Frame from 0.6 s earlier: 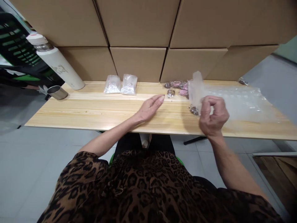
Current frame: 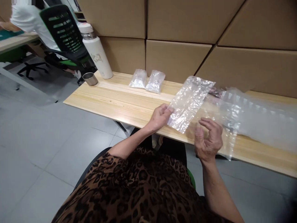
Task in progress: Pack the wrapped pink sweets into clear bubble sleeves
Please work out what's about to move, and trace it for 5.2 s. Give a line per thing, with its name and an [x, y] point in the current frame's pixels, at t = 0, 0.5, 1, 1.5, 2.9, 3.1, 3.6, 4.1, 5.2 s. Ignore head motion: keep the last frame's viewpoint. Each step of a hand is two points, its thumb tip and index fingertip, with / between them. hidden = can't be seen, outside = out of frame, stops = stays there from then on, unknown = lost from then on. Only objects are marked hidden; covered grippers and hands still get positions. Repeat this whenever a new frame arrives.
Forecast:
clear bubble sleeve: [202, 111] [182, 117] [182, 118] [168, 117] stops
wrapped brown and pink sweets: [202, 99] [202, 99] [202, 99] [202, 99] [202, 99] [201, 97] [201, 90] [205, 90] [179, 118]
left hand: [179, 108]/[172, 112] [168, 123]/[160, 105] [157, 126]/[157, 126] [135, 119]/[135, 114] [149, 127]/[152, 120] [150, 128]/[152, 120] [151, 129]/[152, 121] [152, 129]/[152, 121] [179, 122]/[178, 111]
right hand: [196, 128]/[198, 122] [183, 126]/[184, 121] [183, 126]/[183, 121] [195, 128]/[193, 122] [219, 101]/[218, 94] [197, 97]/[201, 95] [200, 91]/[203, 92] [206, 92]/[209, 91] [179, 123]/[176, 118]

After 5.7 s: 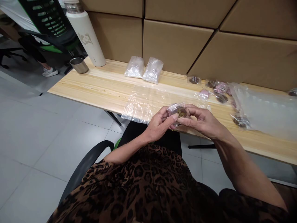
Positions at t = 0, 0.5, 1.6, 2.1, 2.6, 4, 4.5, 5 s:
clear bubble sleeve: [165, 107] [165, 107] [165, 107] [165, 107] [160, 109] [166, 108] [170, 106] [174, 104]
wrapped brown and pink sweets: [178, 113] [175, 112] [179, 106] [178, 105] [165, 94] [167, 97] [170, 94] [176, 93]
left hand: [180, 114]/[176, 113] [176, 116]/[174, 110] [167, 114]/[166, 100] [141, 107]/[137, 91] [135, 100]/[131, 102] [162, 90]/[160, 84] [170, 92]/[167, 89] [169, 86]/[170, 84]

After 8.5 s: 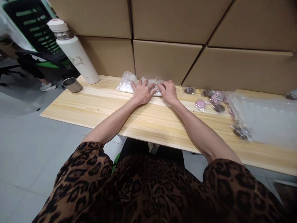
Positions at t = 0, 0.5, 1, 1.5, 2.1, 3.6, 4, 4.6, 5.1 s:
clear bubble sleeve: hidden [293, 124] [293, 123] [278, 125] [176, 127] [175, 141] stops
wrapped pink sweet: [200, 104] [200, 104] [200, 104] [200, 104] [200, 104] [171, 119] [169, 116] [170, 120] [171, 122]
wrapped brown sweet: [189, 90] [189, 90] [189, 90] [189, 90] [189, 90] [189, 88] [181, 113] [171, 117] [171, 119]
left hand: [156, 89]/[155, 84] [156, 89]/[158, 83] [157, 90]/[159, 83] [189, 114]/[189, 107] [139, 115]/[140, 101] [171, 114]/[172, 115] [165, 112]/[167, 109] [168, 117]/[169, 111] [169, 119]/[167, 113]
right hand: [157, 85]/[157, 88] [158, 84]/[159, 87] [237, 110]/[239, 110] [219, 123]/[209, 124] [197, 105]/[203, 96] [190, 89]/[191, 91] [182, 115]/[187, 114] [170, 120]/[175, 122] [172, 120]/[175, 116]

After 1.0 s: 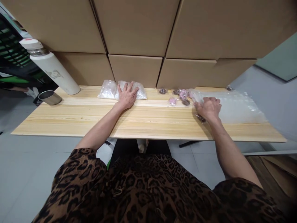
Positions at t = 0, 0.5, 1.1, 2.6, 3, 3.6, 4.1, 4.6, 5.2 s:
clear bubble sleeve: [227, 105] [203, 105] [153, 121] [147, 128] stops
wrapped pink sweet: [172, 102] [172, 102] [173, 102] [150, 116] [148, 114] [148, 117] [149, 118] [149, 117] [143, 117]
wrapped brown sweet: [162, 91] [162, 91] [162, 91] [163, 90] [154, 108] [149, 113] [150, 115] [150, 113] [143, 115]
left hand: [137, 94]/[138, 88] [158, 109]/[161, 104] [123, 117]/[123, 105] [149, 112]/[151, 113] [145, 111]/[146, 109] [145, 114]/[147, 110] [146, 115]/[145, 111] [143, 115]/[145, 108] [126, 117]/[123, 120]
right hand: [198, 102]/[200, 102] [179, 112]/[176, 114] [171, 102]/[174, 95] [164, 91]/[165, 92] [153, 109]/[158, 109] [146, 116]/[153, 118] [149, 116]/[152, 113] [148, 114]/[151, 116] [138, 114]/[146, 116]

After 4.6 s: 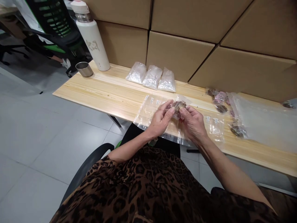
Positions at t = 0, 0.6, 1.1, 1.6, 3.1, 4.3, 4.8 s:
clear bubble sleeve: [180, 121] [176, 121] [172, 120] [178, 118] [200, 116] [191, 98] [206, 141]
wrapped pink sweet: [177, 111] [167, 109] [167, 109] hidden hidden hidden hidden
wrapped brown sweet: [179, 107] [167, 107] [167, 107] hidden hidden hidden hidden
left hand: [174, 107]/[174, 100] [149, 104]/[146, 107] [167, 103]/[161, 102] [176, 101]/[169, 107] [188, 103]/[181, 101] [178, 89]/[172, 87] [188, 149]/[202, 147]
right hand: [179, 108]/[179, 110] [162, 105]/[171, 109] [165, 111]/[170, 111] [172, 101]/[174, 102] [198, 105]/[212, 93] [185, 134]/[177, 132] [203, 110]/[179, 117]

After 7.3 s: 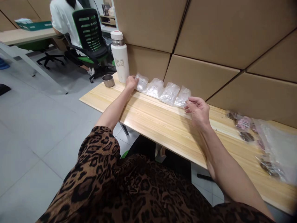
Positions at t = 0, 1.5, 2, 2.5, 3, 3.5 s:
left hand: [139, 77]/[140, 77] [148, 93]/[151, 96] [159, 115]/[161, 121] [157, 114]/[159, 119] [157, 114]/[159, 120] [166, 121]/[169, 120]
right hand: [186, 101]/[189, 99] [216, 129]/[196, 115] unknown

